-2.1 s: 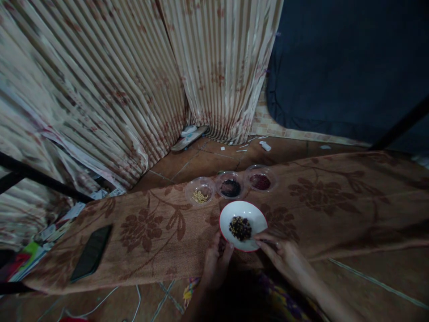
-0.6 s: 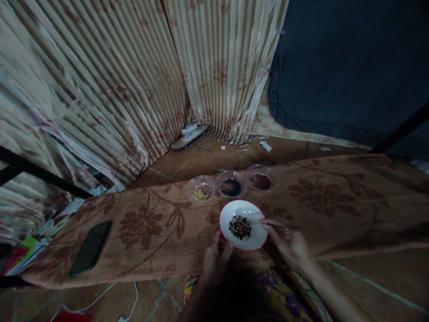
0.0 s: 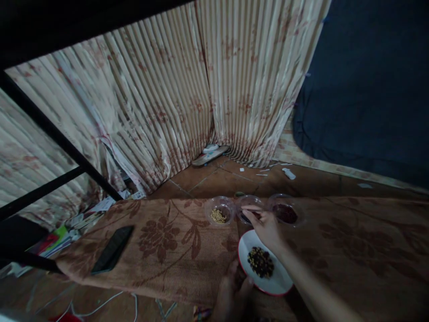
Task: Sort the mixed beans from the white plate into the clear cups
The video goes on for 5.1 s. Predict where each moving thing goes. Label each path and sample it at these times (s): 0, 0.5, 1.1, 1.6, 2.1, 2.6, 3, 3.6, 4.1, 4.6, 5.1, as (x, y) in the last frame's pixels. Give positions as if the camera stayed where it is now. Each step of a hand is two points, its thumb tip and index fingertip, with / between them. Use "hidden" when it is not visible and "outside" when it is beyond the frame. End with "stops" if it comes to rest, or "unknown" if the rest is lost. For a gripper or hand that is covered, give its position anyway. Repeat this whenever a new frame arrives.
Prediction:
metal tweezers: (247, 211) (296, 260) (286, 258) (284, 258) (284, 260) (284, 257) (286, 255) (286, 259) (286, 260) (293, 253) (312, 218)
right hand: (245, 209)/(240, 209) (299, 264)/(294, 259) (287, 263)/(282, 260) (283, 262)/(278, 260) (283, 265)/(278, 263) (285, 264)/(280, 262) (287, 261)/(282, 260) (287, 264)/(282, 263) (286, 263)/(281, 263) (295, 256)/(289, 254) (311, 219)/(305, 216)

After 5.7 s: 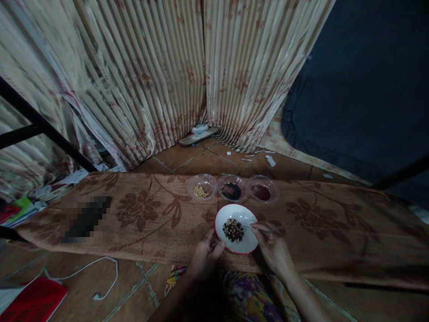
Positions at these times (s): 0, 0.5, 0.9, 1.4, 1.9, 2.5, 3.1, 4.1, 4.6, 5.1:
metal tweezers: (255, 227) (252, 228) (256, 229) (259, 234) (259, 235) (258, 235) (259, 235) (285, 193) (258, 228) (254, 228)
right hand: (254, 230)/(250, 229) (251, 229)/(247, 228) (256, 230)/(252, 231) (257, 234)/(254, 234) (257, 235)/(254, 236) (257, 236)/(254, 237) (257, 237)/(254, 239) (283, 192)/(279, 193) (258, 230)/(254, 230) (253, 229)/(250, 229)

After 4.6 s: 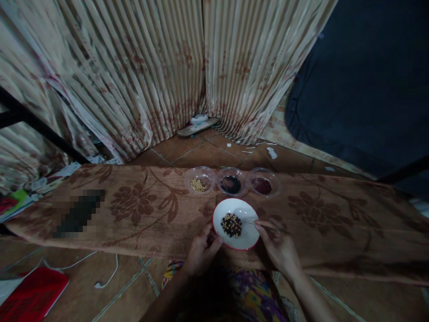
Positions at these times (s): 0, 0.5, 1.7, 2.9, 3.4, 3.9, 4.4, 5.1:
metal tweezers: (258, 224) (253, 223) (253, 224) (284, 203) (279, 215) (257, 228) (257, 228) (296, 185)
right hand: (257, 226)/(254, 226) (252, 225)/(249, 225) (253, 227)/(249, 227) (279, 203)/(273, 202) (274, 215)/(271, 213) (257, 230)/(254, 229) (256, 230)/(252, 231) (294, 187)/(289, 187)

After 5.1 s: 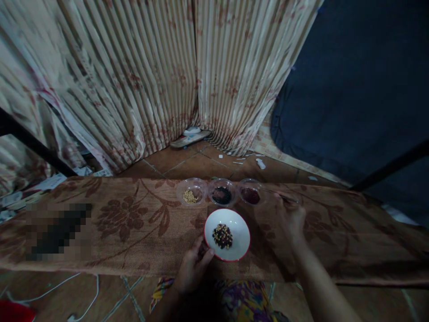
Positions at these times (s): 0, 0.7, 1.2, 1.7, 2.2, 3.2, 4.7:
metal tweezers: (280, 196) (249, 240) (247, 240) (245, 241) (247, 233) (253, 238) (244, 234)
right hand: (278, 197)/(274, 197) (248, 243)/(245, 241) (246, 243)/(242, 242) (244, 243)/(241, 242) (246, 235)/(243, 234) (253, 239)/(250, 236) (241, 237)/(238, 235)

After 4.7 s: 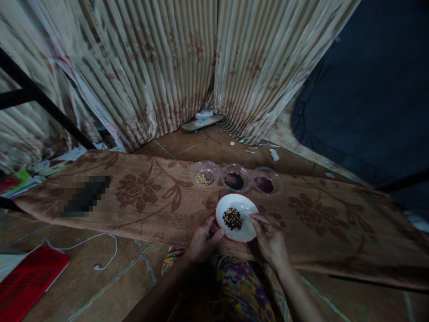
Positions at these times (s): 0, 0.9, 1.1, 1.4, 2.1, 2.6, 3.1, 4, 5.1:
metal tweezers: (255, 218) (261, 215) (292, 198) (291, 196) (258, 223) (256, 223) (291, 199) (261, 228) (258, 227)
right hand: (252, 220)/(249, 218) (260, 217)/(256, 216) (285, 197)/(279, 195) (286, 196)/(281, 195) (257, 224)/(254, 224) (256, 223)/(252, 225) (285, 199)/(279, 199) (261, 230)/(256, 229) (256, 227)/(253, 228)

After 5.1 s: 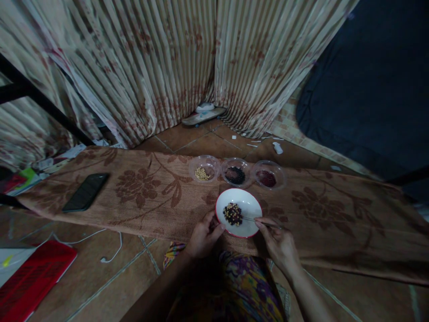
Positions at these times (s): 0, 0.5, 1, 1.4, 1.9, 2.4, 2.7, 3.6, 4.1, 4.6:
metal tweezers: (259, 222) (260, 222) (303, 178) (276, 205) (247, 215) (242, 213) (241, 212) (262, 179) (265, 200) (251, 216)
right hand: (257, 223)/(254, 223) (261, 223)/(257, 222) (299, 178)/(295, 178) (270, 203)/(267, 200) (246, 218)/(242, 215) (239, 213)/(235, 211) (239, 214)/(236, 211) (259, 182)/(255, 181) (263, 202)/(259, 200) (250, 217)/(246, 217)

